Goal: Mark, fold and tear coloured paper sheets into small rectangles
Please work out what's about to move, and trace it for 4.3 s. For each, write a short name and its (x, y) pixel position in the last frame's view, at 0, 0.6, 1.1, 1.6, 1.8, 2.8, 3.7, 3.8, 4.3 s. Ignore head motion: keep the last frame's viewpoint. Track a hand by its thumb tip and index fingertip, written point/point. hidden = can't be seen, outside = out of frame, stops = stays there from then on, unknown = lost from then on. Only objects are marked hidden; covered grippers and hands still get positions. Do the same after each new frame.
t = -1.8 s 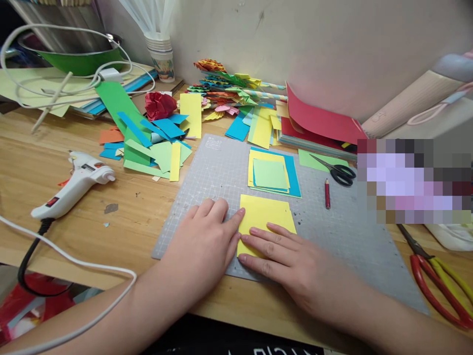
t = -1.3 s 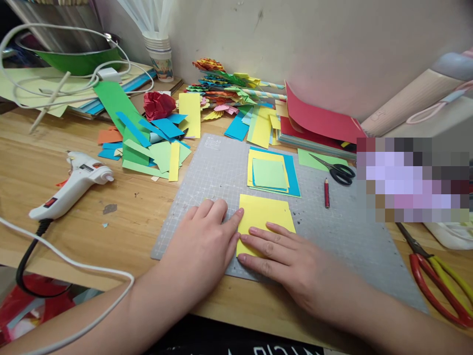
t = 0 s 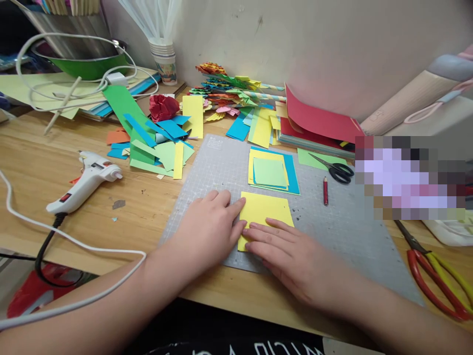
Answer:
left hand: (242, 220)/(244, 203) (243, 222)/(243, 204) (244, 222)/(244, 204) (244, 221)/(244, 205) (245, 222)/(244, 204) (245, 222)/(244, 205) (249, 245)/(254, 240) (249, 265)/(257, 258) (241, 268)/(252, 256)
right hand: (269, 259)/(244, 250) (260, 268)/(239, 254) (281, 268)/(270, 264) (322, 281)/(304, 278) (306, 283)/(296, 283) (313, 286)/(306, 296) (288, 279)/(270, 261) (289, 277)/(271, 261) (289, 274)/(272, 261)

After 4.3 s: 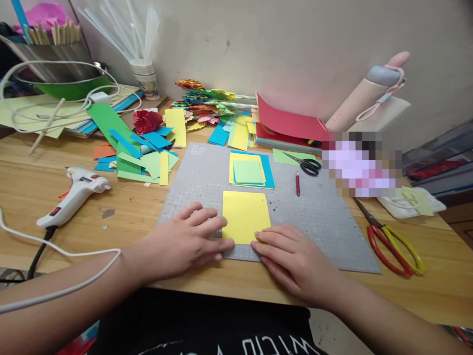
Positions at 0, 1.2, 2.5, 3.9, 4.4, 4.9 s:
yellow paper sheet: (246, 217) (247, 219) (260, 210) (257, 206) (217, 228) (228, 236)
left hand: (222, 257)/(233, 246) (240, 212)/(232, 195) (250, 213)/(241, 190) (249, 198)/(251, 201) (209, 225)/(209, 212) (195, 242)/(210, 229)
right hand: (266, 258)/(251, 249) (263, 212)/(257, 211) (276, 200)/(273, 176) (275, 207)/(277, 172) (253, 204)/(238, 194) (247, 232)/(235, 229)

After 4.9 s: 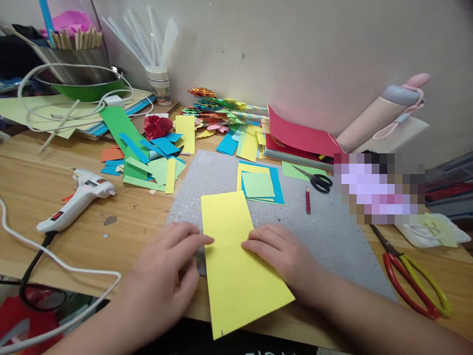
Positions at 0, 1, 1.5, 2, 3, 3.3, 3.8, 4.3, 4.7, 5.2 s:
yellow paper sheet: (235, 256) (228, 218) (226, 217) (228, 219) (228, 220) (228, 220) (228, 221) (225, 214) (238, 239) (242, 240)
left hand: (200, 261)/(216, 246) (206, 248)/(235, 239) (209, 246)/(234, 240) (208, 244)/(232, 241) (199, 261)/(216, 254) (185, 262)/(208, 256) (207, 224)/(208, 204) (223, 232)/(223, 232) (276, 292)/(267, 254) (230, 229)/(247, 213)
right hand: (256, 253)/(242, 248) (251, 242)/(247, 236) (241, 256)/(233, 253) (273, 247)/(266, 246) (262, 252)/(252, 248) (262, 253)/(253, 249) (262, 253)/(252, 249) (278, 242)/(269, 247) (273, 230)/(265, 211) (280, 218)/(278, 213)

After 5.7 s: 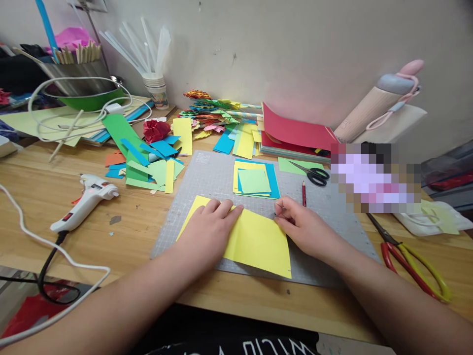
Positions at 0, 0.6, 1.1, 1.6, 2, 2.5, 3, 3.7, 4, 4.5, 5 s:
yellow paper sheet: (237, 235) (239, 236) (237, 240) (214, 227) (211, 228) (211, 227) (202, 260) (194, 237) (189, 235) (185, 234) (185, 232)
yellow paper square: hidden hidden hidden (290, 214) (267, 195) stops
short red pencil: (304, 193) (304, 193) (304, 193) (305, 191) (307, 189) (308, 186) (248, 214) (217, 208) (210, 208) stops
left hand: (228, 224)/(243, 207) (232, 222)/(242, 207) (231, 221)/(242, 207) (219, 220)/(214, 198) (215, 222)/(207, 204) (188, 216)/(196, 217) (174, 240)/(188, 234) (154, 278)/(170, 253) (154, 280)/(168, 254) (150, 276)/(160, 254) (151, 275)/(161, 252)
right hand: (276, 217)/(279, 218) (278, 237)/(284, 229) (279, 244)/(284, 235) (306, 210)/(310, 204) (288, 186)/(293, 181) (305, 176)/(298, 177) (222, 226)/(238, 222) (205, 212)/(208, 210) (197, 211)/(201, 207) stops

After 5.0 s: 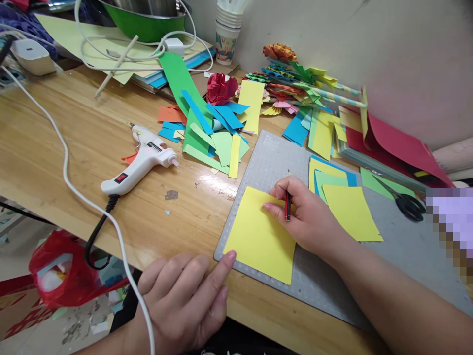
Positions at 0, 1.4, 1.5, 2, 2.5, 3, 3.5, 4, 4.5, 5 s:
short red pencil: (287, 205) (286, 175) (273, 174) (268, 183) (267, 185) (266, 185) (266, 185) (266, 185) (280, 177) (322, 230)
left hand: (219, 278)/(234, 254) (253, 240)/(255, 225) (251, 239)/(253, 224) (251, 238)/(254, 223) (251, 238)/(253, 225) (250, 238)/(253, 225) (251, 240)/(253, 225) (251, 240)/(253, 225) (258, 250)/(253, 225) (276, 261)/(255, 234)
right hand: (269, 206)/(278, 202) (270, 166)/(254, 180) (254, 174)/(252, 181) (249, 190)/(253, 195) (247, 191)/(251, 196) (247, 192)/(250, 197) (248, 191)/(251, 195) (249, 190)/(252, 195) (258, 180)/(265, 186) (302, 226)/(300, 230)

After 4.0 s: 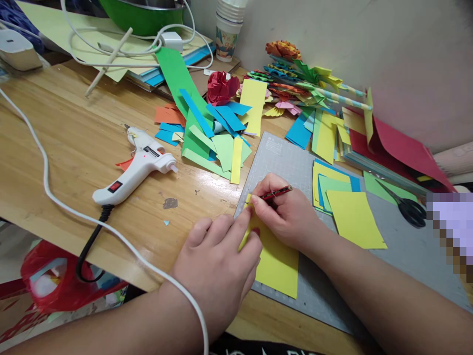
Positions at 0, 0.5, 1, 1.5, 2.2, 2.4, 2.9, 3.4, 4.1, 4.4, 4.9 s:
short red pencil: (272, 194) (287, 186) (329, 242) (340, 312) (336, 317) (343, 308) (344, 304) (358, 303) (336, 309) (336, 308) (453, 299)
left hand: (255, 252)/(256, 235) (262, 263)/(256, 235) (282, 273)/(259, 245) (281, 270)/(258, 241) (281, 271)/(259, 244) (281, 271)/(259, 244) (281, 274)/(258, 243) (280, 274)/(258, 242) (281, 272)/(258, 239) (280, 273)/(258, 240) (279, 250)/(256, 236)
right hand: (253, 199)/(256, 204) (263, 188)/(270, 195) (310, 239)/(308, 243) (310, 306)/(315, 314) (307, 308)/(313, 321) (310, 305)/(315, 312) (311, 302)/(316, 311) (322, 295)/(331, 311) (307, 301)/(313, 314) (305, 300)/(314, 314) (410, 281)/(402, 279)

